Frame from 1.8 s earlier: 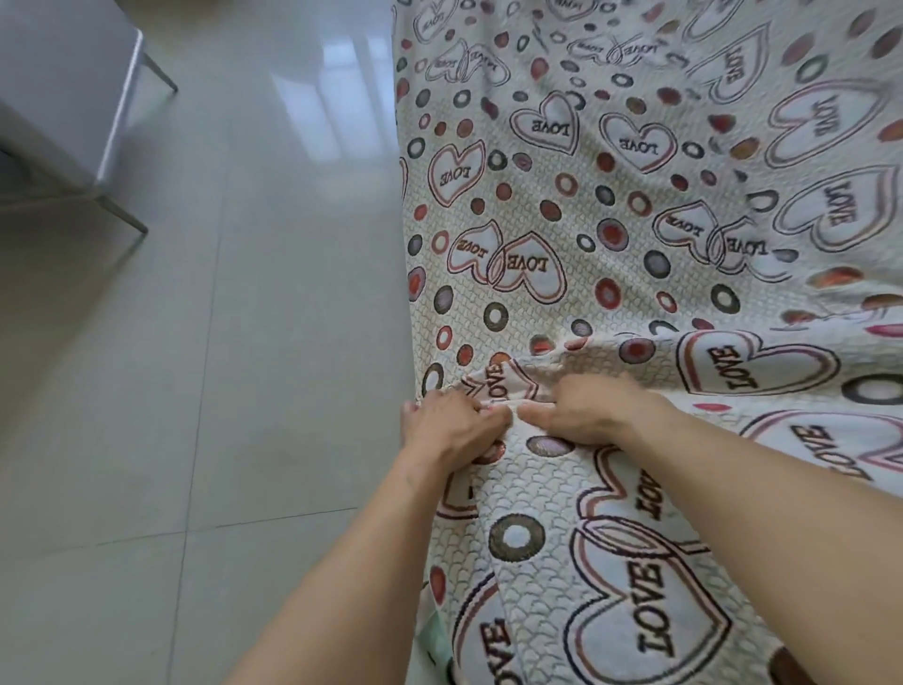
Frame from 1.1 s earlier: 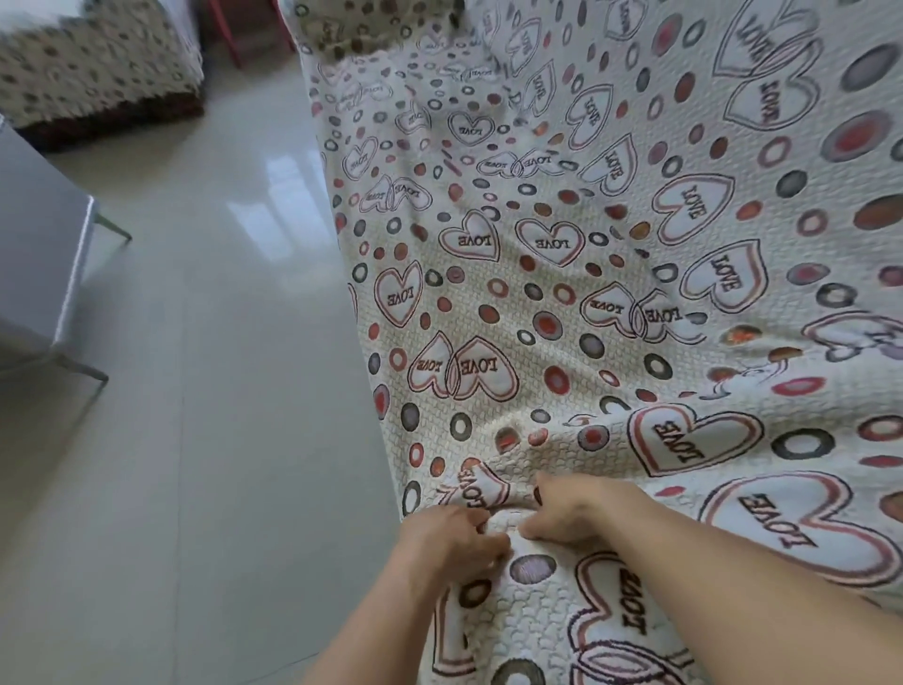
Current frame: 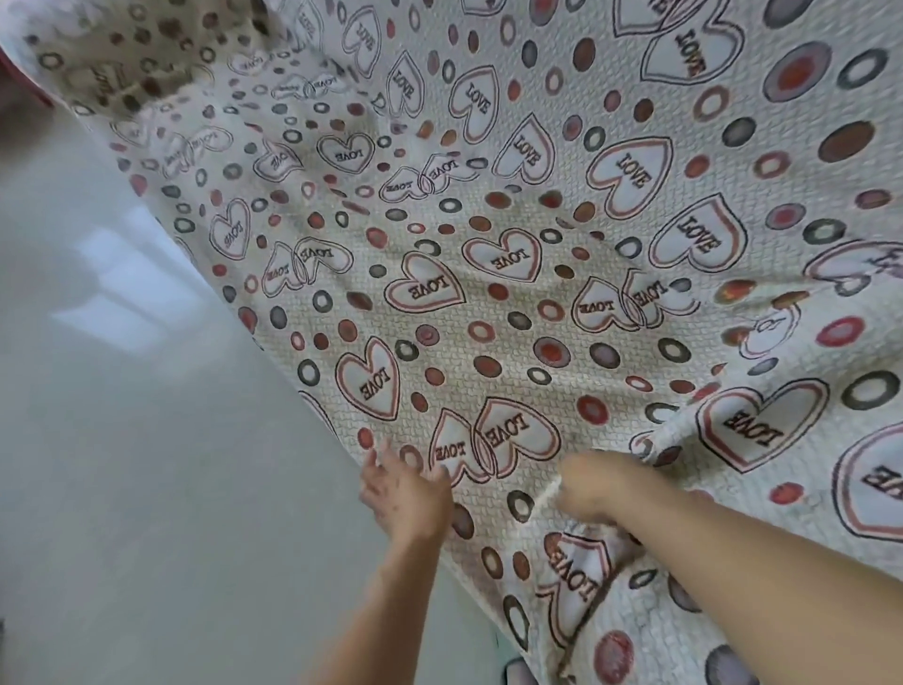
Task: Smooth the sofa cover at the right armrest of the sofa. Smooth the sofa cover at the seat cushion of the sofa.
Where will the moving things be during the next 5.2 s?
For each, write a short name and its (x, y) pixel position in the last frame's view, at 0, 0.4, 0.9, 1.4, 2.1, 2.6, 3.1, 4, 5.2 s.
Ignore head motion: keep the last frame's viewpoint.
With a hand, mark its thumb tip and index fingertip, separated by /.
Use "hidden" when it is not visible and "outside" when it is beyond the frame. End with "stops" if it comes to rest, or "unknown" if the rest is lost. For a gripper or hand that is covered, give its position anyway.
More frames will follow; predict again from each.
heart-patterned sofa cover: (550, 282) (471, 278) (422, 277) (456, 217) (638, 223) (660, 231) (660, 224) (609, 194) (709, 278)
left hand: (437, 461)/(382, 440) (416, 450)/(415, 438) (386, 418)/(381, 409) (441, 332)/(445, 330) (663, 281)/(667, 287) (649, 261)/(655, 277) (685, 281)/(696, 259) (558, 175)/(575, 212) (762, 290)/(738, 339)
right hand: (567, 493)/(572, 484) (406, 496)/(416, 433) (421, 408)/(438, 433) (539, 353)/(544, 352) (706, 348)/(706, 339) (736, 312)/(739, 301) (733, 301)/(743, 285) (609, 242)/(616, 237) (694, 359)/(726, 352)

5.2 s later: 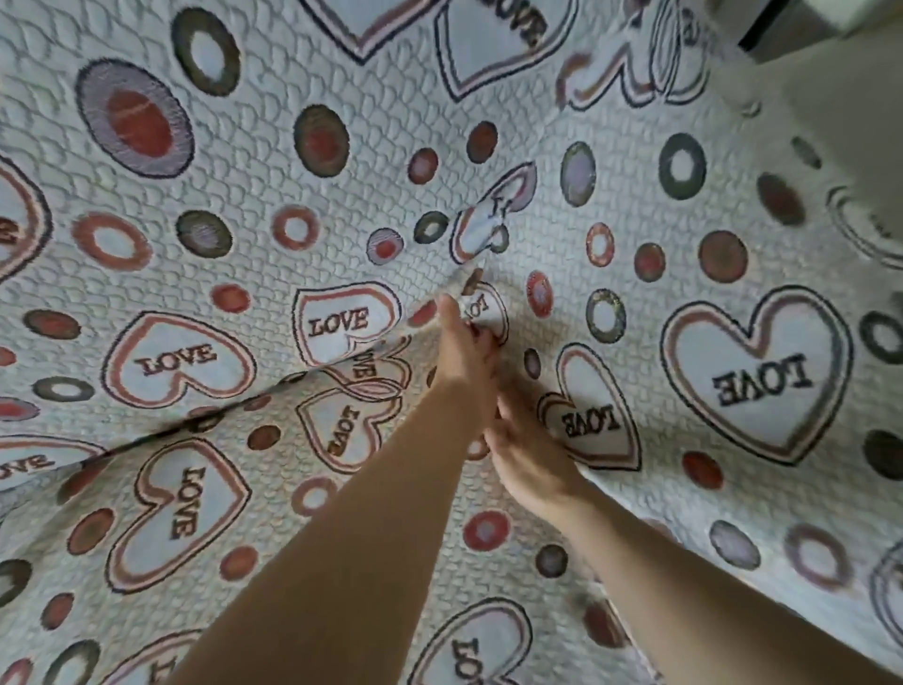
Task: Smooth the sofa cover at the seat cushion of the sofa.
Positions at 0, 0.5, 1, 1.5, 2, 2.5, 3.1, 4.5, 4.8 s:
heart-patterned sofa cover: (395, 325) (415, 356) (468, 423) (468, 524) (467, 524) (475, 531) (480, 570) (434, 535) (446, 529)
left hand: (446, 295)/(476, 328) (475, 286)/(509, 322) (523, 469)/(562, 467) outside/(648, 678) outside outside outside outside outside/(652, 610)
right hand: (490, 412)/(492, 363) (495, 411)/(500, 378) (581, 614)/(566, 541) outside/(719, 632) outside outside outside (713, 646)/(648, 578) (643, 621)/(609, 554)

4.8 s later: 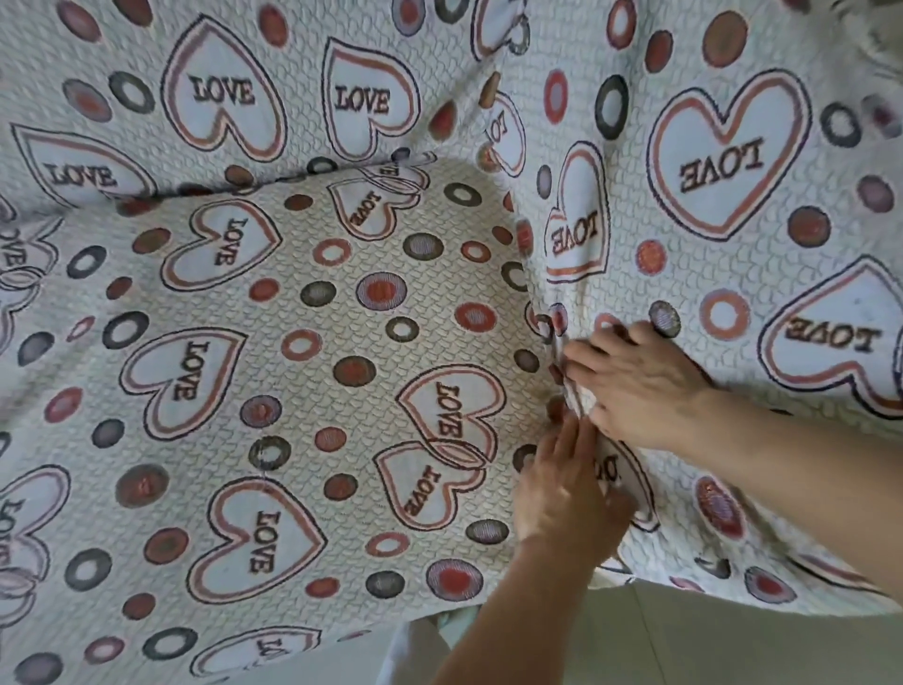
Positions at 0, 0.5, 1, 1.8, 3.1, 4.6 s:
heart-patterned sofa cover: (423, 304) (390, 288) (397, 287) (461, 285) (581, 320) outside
left hand: (625, 476)/(589, 401) (583, 490)/(581, 417) (569, 498)/(579, 433) (693, 557)/(673, 484) outside/(887, 506) outside
right hand: (578, 399)/(563, 357) (594, 394)/(558, 371) (568, 384)/(543, 340) (741, 562)/(811, 552) outside outside

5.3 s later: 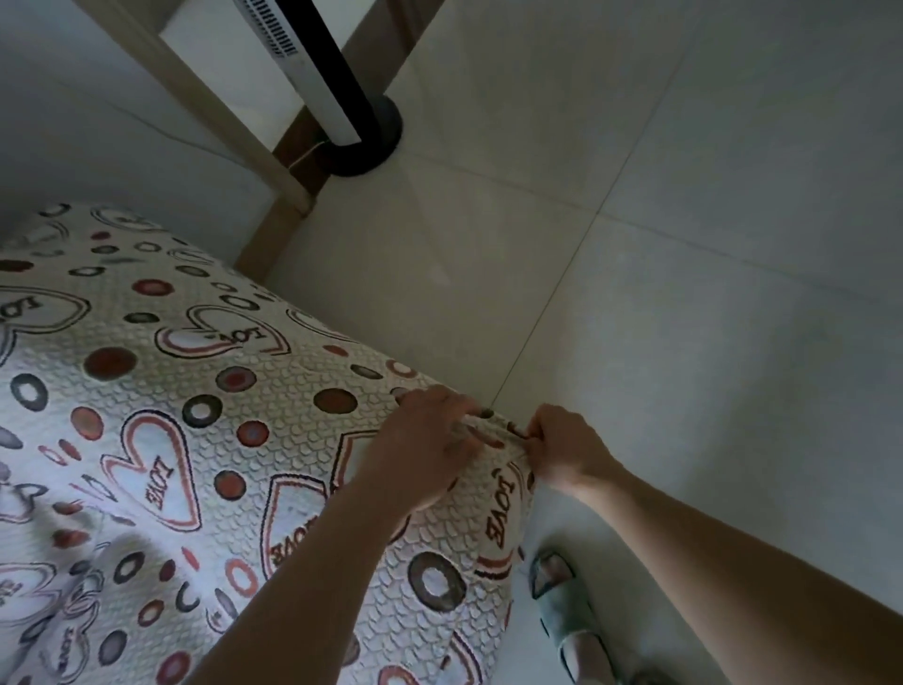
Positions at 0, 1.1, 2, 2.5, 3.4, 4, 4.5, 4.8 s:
heart-patterned sofa cover: (212, 452) (172, 505) (265, 619) (274, 620) outside outside outside outside
left hand: (477, 431)/(482, 398) (490, 432)/(472, 406) (538, 470)/(540, 467) (521, 476)/(534, 471) outside outside outside outside
right hand: (538, 440)/(534, 447) (525, 445)/(524, 453) (519, 444)/(529, 453) (525, 441)/(528, 452) outside outside outside outside

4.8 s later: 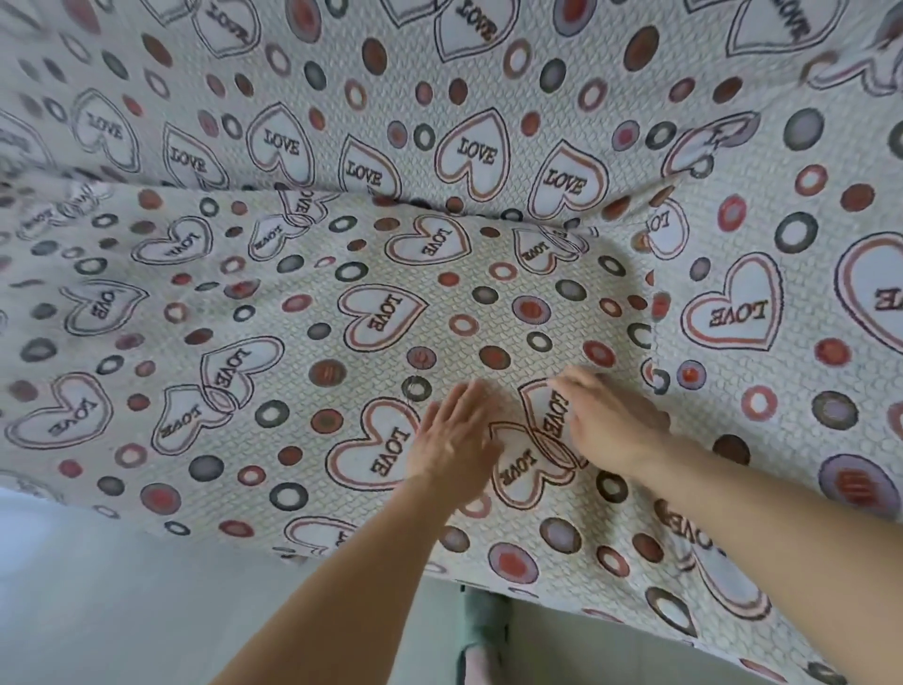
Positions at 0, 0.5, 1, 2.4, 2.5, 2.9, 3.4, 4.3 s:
heart-patterned sofa cover: (451, 297) (396, 242) (356, 220) (302, 172) (301, 169) (333, 184) (389, 193) (502, 200)
left hand: (499, 432)/(494, 380) (387, 294)/(370, 256) (352, 216)/(342, 200) (302, 186)/(304, 184) (308, 197)/(313, 183) (342, 205)/(345, 201) (405, 212)/(398, 222) (555, 242)/(555, 221)
right hand: (571, 408)/(552, 385) (456, 311)/(451, 273) (380, 248)/(375, 197) (367, 194)/(373, 206) (357, 185)/(351, 198) (363, 208)/(370, 203) (429, 212)/(446, 225) (575, 231)/(572, 225)

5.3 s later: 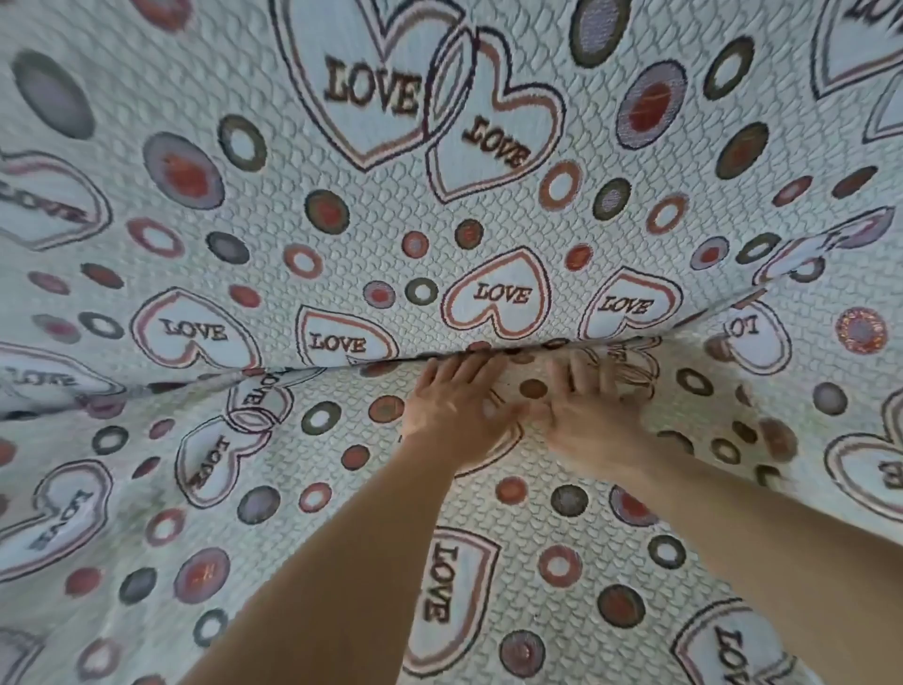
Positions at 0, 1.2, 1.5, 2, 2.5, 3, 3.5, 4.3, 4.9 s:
heart-patterned sofa cover: (451, 325) (140, 378) (136, 394) (51, 391) outside outside outside outside outside
left hand: (525, 394)/(506, 344) (124, 436)/(131, 390) (108, 410)/(107, 374) (13, 446)/(20, 403) outside/(5, 396) outside outside outside outside
right hand: (532, 392)/(553, 357) (171, 437)/(190, 381) (172, 428)/(205, 370) (110, 433)/(151, 384) outside/(82, 387) outside outside outside outside

